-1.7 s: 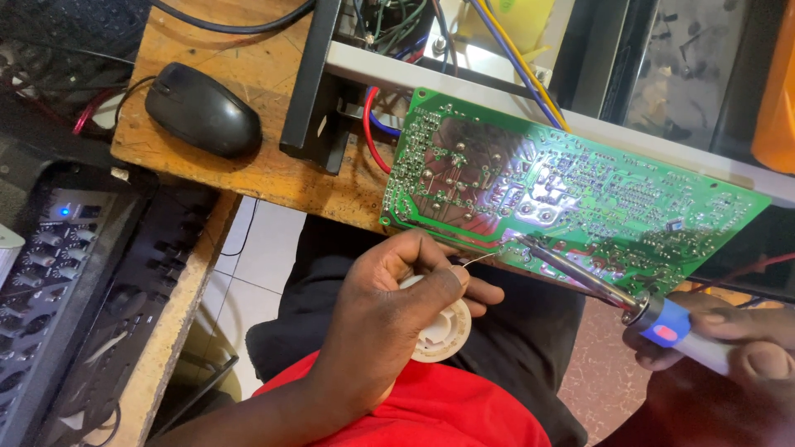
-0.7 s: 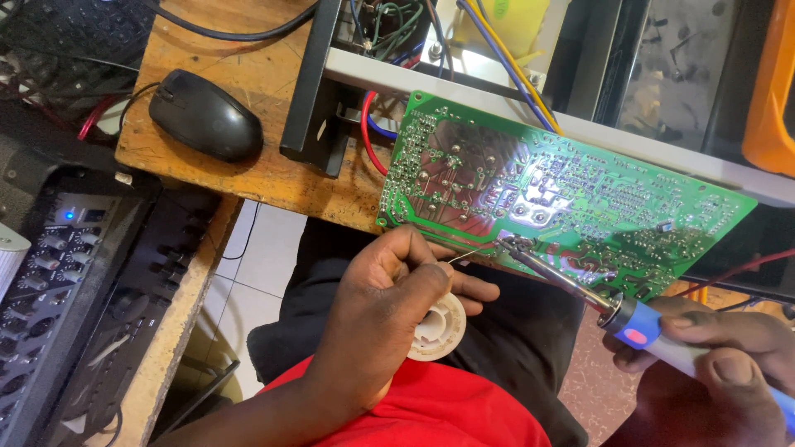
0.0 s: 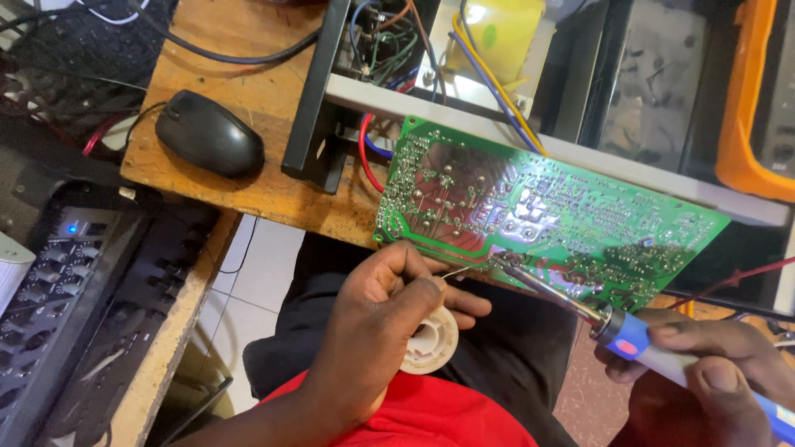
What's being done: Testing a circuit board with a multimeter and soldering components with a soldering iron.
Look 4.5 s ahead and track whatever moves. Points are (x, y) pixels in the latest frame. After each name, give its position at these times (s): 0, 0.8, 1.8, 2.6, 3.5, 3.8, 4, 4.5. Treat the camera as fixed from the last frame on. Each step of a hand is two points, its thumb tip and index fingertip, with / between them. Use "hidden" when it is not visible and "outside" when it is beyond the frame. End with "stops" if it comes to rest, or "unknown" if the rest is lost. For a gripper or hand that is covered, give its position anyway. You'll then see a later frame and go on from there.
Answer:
blue soldering iron: (626, 337) (613, 344) (703, 365) (688, 341) (684, 348) (676, 350) (673, 349) (695, 363)
white spool of solder wire: (424, 339) (411, 341) (444, 340) (439, 334) stops
left hand: (444, 284)/(428, 300) (435, 293)/(416, 303) (489, 301)/(476, 313) (490, 306)/(481, 314) (479, 313)/(475, 325) (475, 310)/(470, 327) (476, 310)/(472, 329) (476, 312)/(477, 327)
right hand: (702, 373)/(661, 342) (683, 372)/(645, 349) outside/(768, 396) (792, 366)/(723, 353) (782, 381)/(720, 365) (774, 378)/(717, 365) (774, 377)/(711, 363) (793, 386)/(739, 383)

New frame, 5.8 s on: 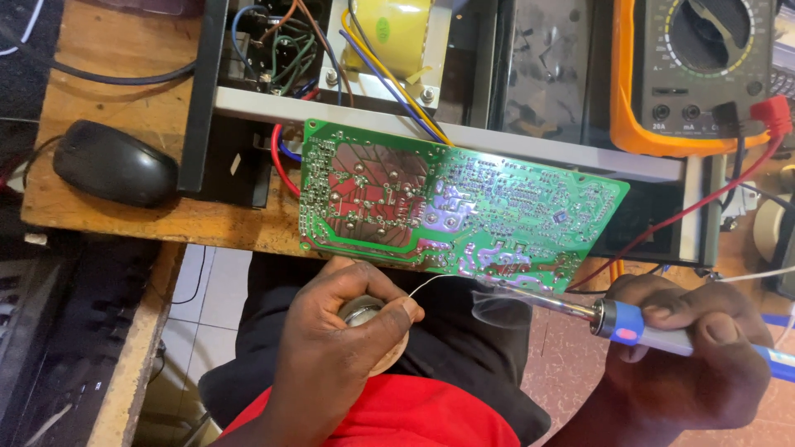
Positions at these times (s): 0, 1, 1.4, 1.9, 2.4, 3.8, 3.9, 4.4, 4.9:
blue soldering iron: (625, 324) (613, 313) (613, 311) (644, 316) (642, 313) (663, 314) (661, 314) (650, 312) (651, 316)
right hand: (707, 334)/(659, 327) (695, 320)/(650, 318) (698, 322)/(652, 319) (729, 331)/(685, 327) (730, 326)/(683, 328) (752, 324)/(700, 329) (749, 325)/(700, 328) (734, 324)/(688, 323) (734, 325)/(692, 325)

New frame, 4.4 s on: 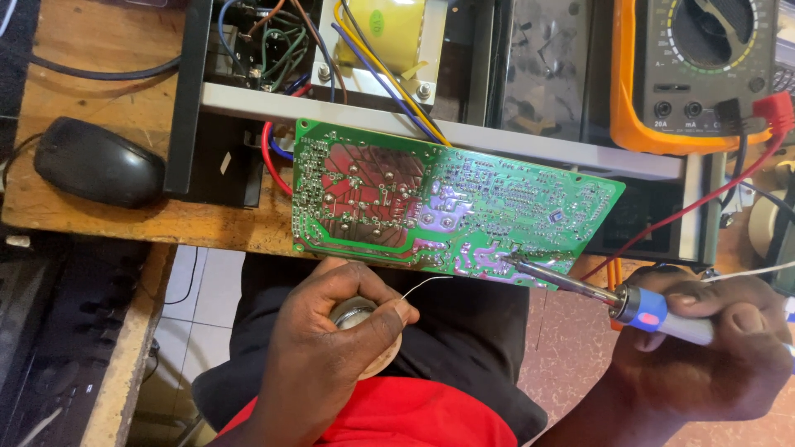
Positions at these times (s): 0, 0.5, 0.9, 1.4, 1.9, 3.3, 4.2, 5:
blue soldering iron: (647, 310) (649, 314) (644, 310) (650, 311) (637, 304) (635, 311) (604, 304) (652, 309)
left hand: (400, 311)/(407, 319) (398, 312)/(407, 318) (400, 312)/(404, 320) (400, 310)/(404, 320) (401, 309)/(405, 319) (420, 299)/(409, 306) (420, 302)/(413, 306) (414, 303)/(405, 307)
right hand: (732, 323)/(686, 321) (732, 324)/(690, 324) (732, 321)/(687, 327) (740, 322)/(699, 325) (730, 323)/(687, 330) (718, 324)/(676, 318) (688, 315)/(631, 308) (746, 331)/(698, 330)

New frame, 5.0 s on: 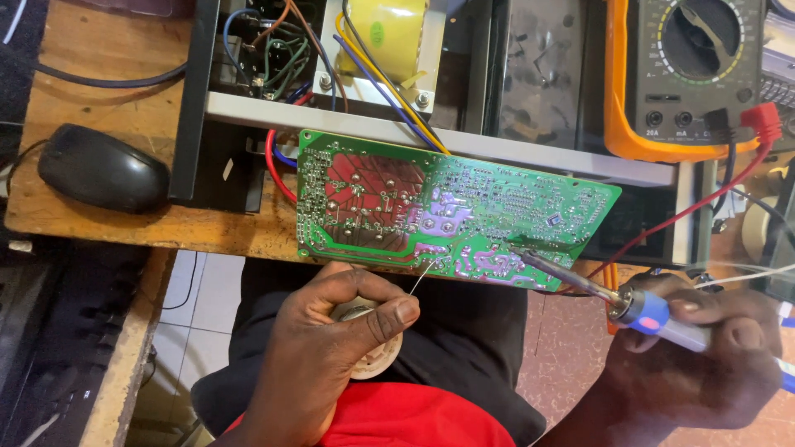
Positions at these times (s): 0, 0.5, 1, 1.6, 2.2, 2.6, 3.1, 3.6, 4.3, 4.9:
blue soldering iron: (647, 313) (641, 307) (639, 304) (635, 302) (638, 299) (637, 301) (657, 305) (640, 295) (645, 300) (633, 292)
right hand: (739, 335)/(693, 334) (723, 325)/(686, 322) (723, 323)/(683, 318) (717, 319)/(675, 317) (719, 312)/(673, 310) (716, 313)/(670, 310) (741, 326)/(694, 314) (728, 323)/(679, 308) (724, 327)/(686, 314) (715, 319)/(669, 303)

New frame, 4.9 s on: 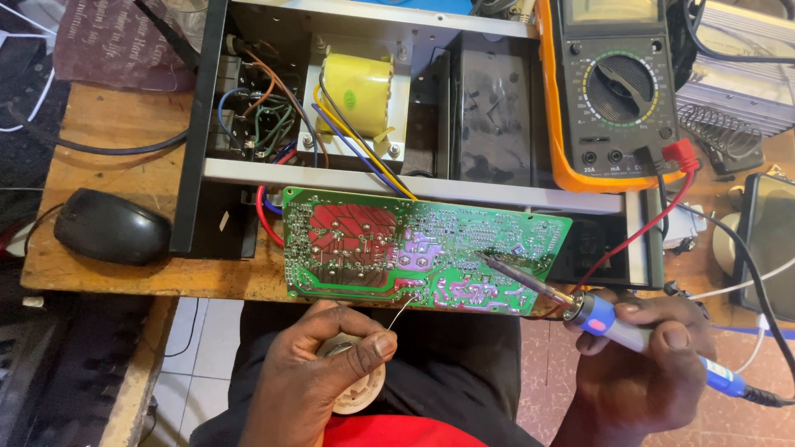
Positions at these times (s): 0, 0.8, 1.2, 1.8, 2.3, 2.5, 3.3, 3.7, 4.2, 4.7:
blue soldering iron: (596, 317) (598, 315) (596, 320) (589, 315) (596, 316) (597, 317) (588, 314) (573, 314) (577, 309) (572, 306)
right hand: (669, 338)/(630, 324) (669, 335)/(631, 327) (668, 340)/(631, 330) (663, 334)/(619, 320) (670, 336)/(631, 324) (672, 336)/(630, 322) (664, 333)/(616, 317) (645, 330)/(598, 316) (651, 330)/(603, 313) (645, 326)/(601, 310)

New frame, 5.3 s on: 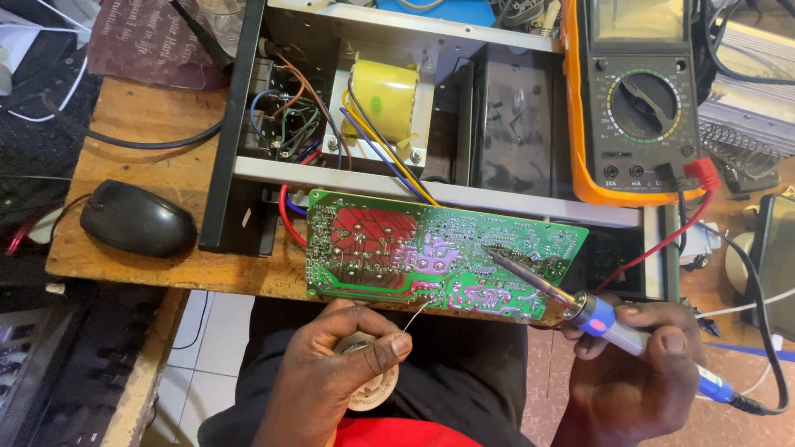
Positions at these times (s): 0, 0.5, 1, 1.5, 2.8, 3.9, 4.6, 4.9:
blue soldering iron: (596, 318) (596, 317) (590, 328) (576, 322) (595, 327) outside (666, 308) (626, 295)
white spool of solder wire: (366, 372) (370, 372) (368, 374) (366, 375) (364, 376) (338, 365) (319, 369) (321, 368)
green circuit board: (440, 256) (440, 256) (440, 256) (440, 256) (440, 256) (440, 256) (433, 283) (429, 280)
left hand: (407, 341)/(402, 345) (408, 343)/(403, 348) (405, 344)/(396, 350) (405, 343)/(397, 350) (402, 345)/(396, 351) (370, 337)/(368, 344) (336, 329)/(334, 336) (338, 329)/(328, 338)
right hand: (666, 342)/(625, 324) (666, 342)/(623, 325) (661, 350)/(622, 336) (648, 342)/(603, 326) (663, 347)/(620, 332) outside (586, 362)/(654, 360) (551, 387)/(625, 346)

